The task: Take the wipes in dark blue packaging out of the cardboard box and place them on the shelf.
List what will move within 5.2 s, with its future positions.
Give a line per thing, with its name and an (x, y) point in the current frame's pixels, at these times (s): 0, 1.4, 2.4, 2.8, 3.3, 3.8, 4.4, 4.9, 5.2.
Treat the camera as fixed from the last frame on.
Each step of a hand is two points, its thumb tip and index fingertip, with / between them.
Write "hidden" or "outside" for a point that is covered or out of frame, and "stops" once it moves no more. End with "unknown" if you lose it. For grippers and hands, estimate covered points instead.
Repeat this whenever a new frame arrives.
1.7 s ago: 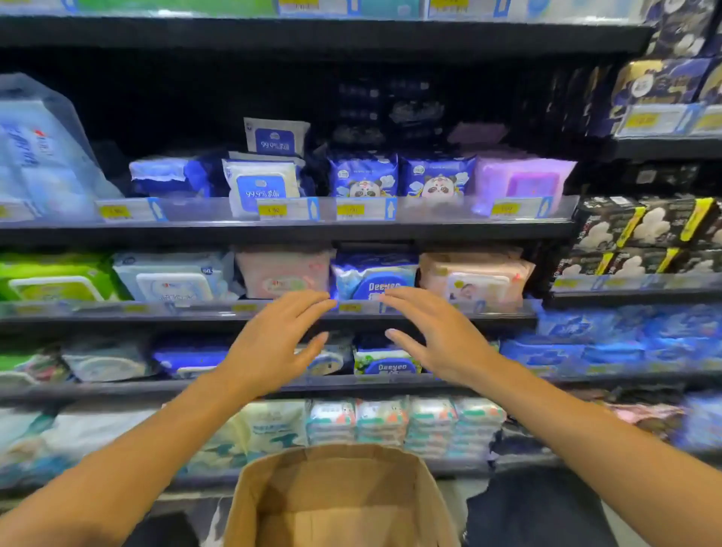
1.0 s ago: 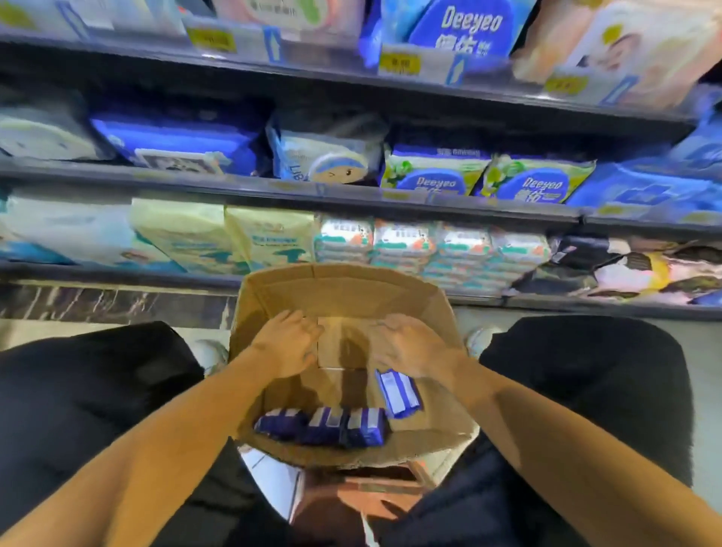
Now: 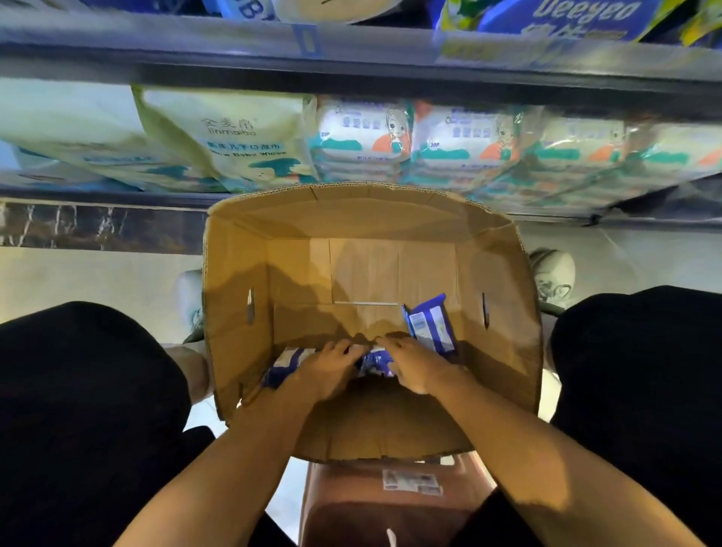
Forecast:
dark blue panda wipes pack: (344, 360) (347, 346) (355, 299) (318, 252) hidden hidden hidden hidden hidden
dark blue panda wipes pack: (381, 361) (400, 351) (402, 326) (417, 265) hidden hidden hidden hidden hidden
left hand: (349, 372)/(365, 342) (342, 356)/(331, 323) (357, 325)/(346, 313) (319, 269)/(302, 233) unknown
right hand: (393, 368)/(381, 335) (394, 375)/(407, 338) (393, 338)/(401, 321) (416, 285)/(430, 247) unknown

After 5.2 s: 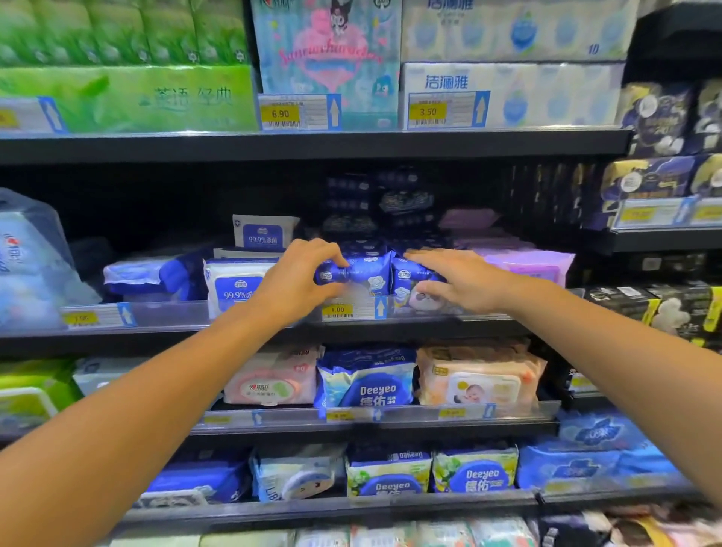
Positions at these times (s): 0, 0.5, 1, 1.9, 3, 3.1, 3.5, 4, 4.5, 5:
left hand: (345, 288)/(343, 267) (345, 303)/(342, 261) (319, 545)/(328, 487) outside outside outside outside outside outside outside
right hand: (419, 283)/(410, 250) (413, 287)/(413, 255) (406, 542)/(390, 494) outside outside outside outside outside outside outside

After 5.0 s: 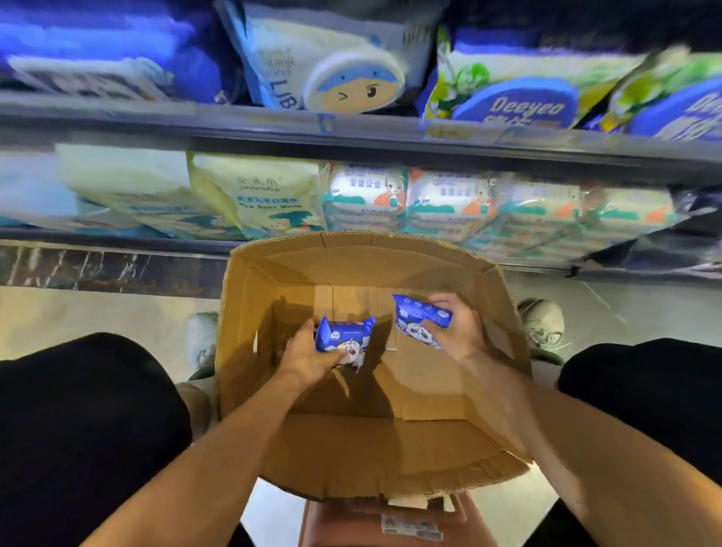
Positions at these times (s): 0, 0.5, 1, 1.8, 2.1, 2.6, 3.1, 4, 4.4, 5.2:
dark blue panda wipes pack: (344, 341) (311, 277) hidden hidden hidden hidden hidden hidden hidden hidden
dark blue panda wipes pack: (422, 320) (464, 283) hidden hidden hidden hidden hidden hidden hidden hidden
left hand: (346, 354)/(327, 330) (315, 288)/(293, 246) unknown
right hand: (427, 327)/(431, 306) (469, 275)/(467, 245) unknown

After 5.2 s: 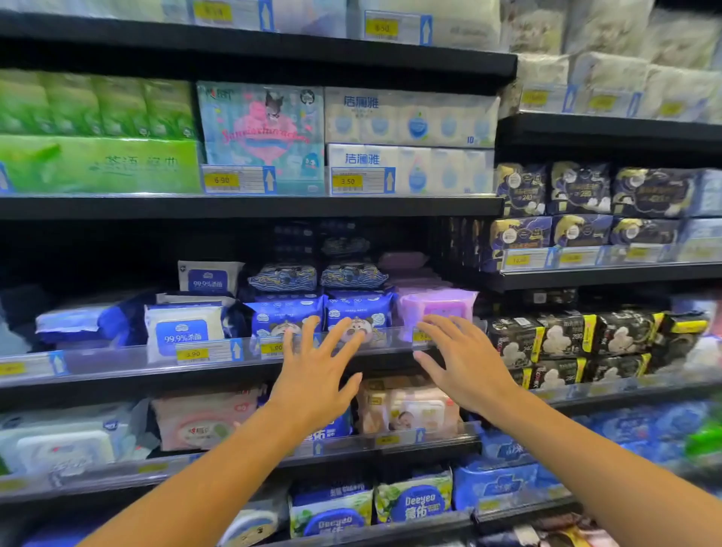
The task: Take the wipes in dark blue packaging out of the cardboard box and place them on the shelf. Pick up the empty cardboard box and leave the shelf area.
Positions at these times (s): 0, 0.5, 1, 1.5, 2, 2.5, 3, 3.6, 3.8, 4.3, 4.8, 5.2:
left hand: (361, 372)/(359, 334) (362, 382)/(362, 327) (317, 493)/(318, 428) (317, 466)/(326, 413) (297, 467)/(275, 413) (300, 460)/(285, 409) (187, 478)/(187, 443) (197, 447)/(188, 420) (166, 460)/(159, 427) (108, 475)/(91, 432) (95, 524)/(87, 467) outside
right hand: (416, 353)/(420, 330) (425, 372)/(423, 334) (407, 453)/(399, 416) (417, 448)/(412, 427) (328, 459)/(330, 413) (320, 454)/(339, 432) (232, 481)/(234, 428) (215, 464)/(235, 420) (214, 468)/(224, 423) (189, 476)/(203, 431) (214, 495)/(225, 440) outside

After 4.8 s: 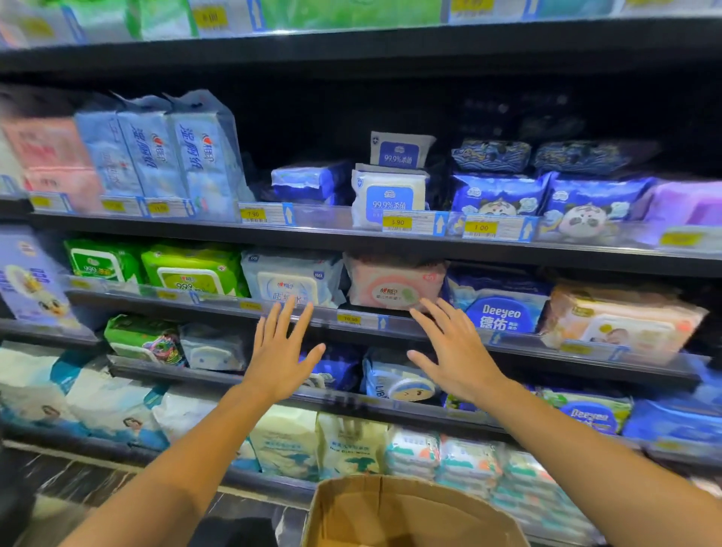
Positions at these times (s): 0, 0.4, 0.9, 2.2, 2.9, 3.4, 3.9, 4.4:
open cardboard box: (406, 519) (406, 519) (406, 519) outside outside outside outside outside
left hand: (323, 344)/(308, 304) (392, 457)/(383, 404) (388, 541)/(381, 489) outside outside outside/(384, 531) outside/(651, 468) outside
right hand: (409, 349)/(414, 308) (458, 464)/(460, 413) outside/(469, 511) outside outside outside unknown

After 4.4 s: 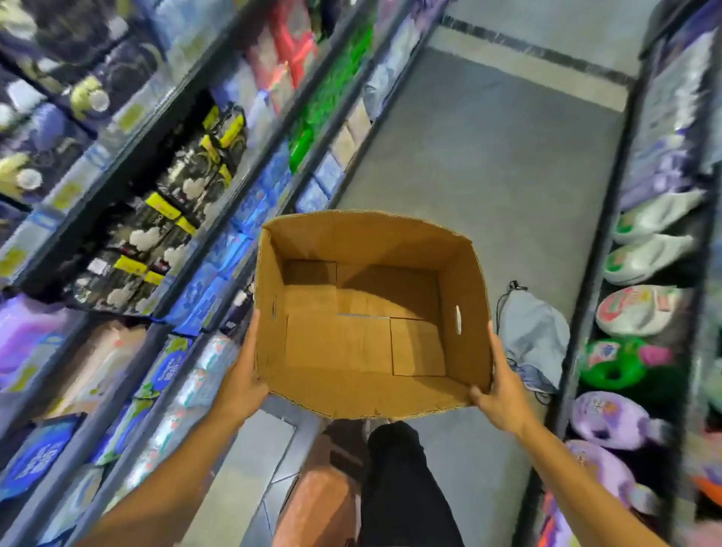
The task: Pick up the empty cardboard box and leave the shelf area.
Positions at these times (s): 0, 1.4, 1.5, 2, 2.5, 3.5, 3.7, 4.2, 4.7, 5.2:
open cardboard box: (371, 316) outside outside outside outside outside outside outside outside outside
left hand: (286, 370)/(259, 310) outside outside outside outside outside outside outside outside outside
right hand: (473, 393)/(485, 321) (607, 100)/(700, 30) (624, 85)/(717, 10) outside outside outside outside outside outside outside

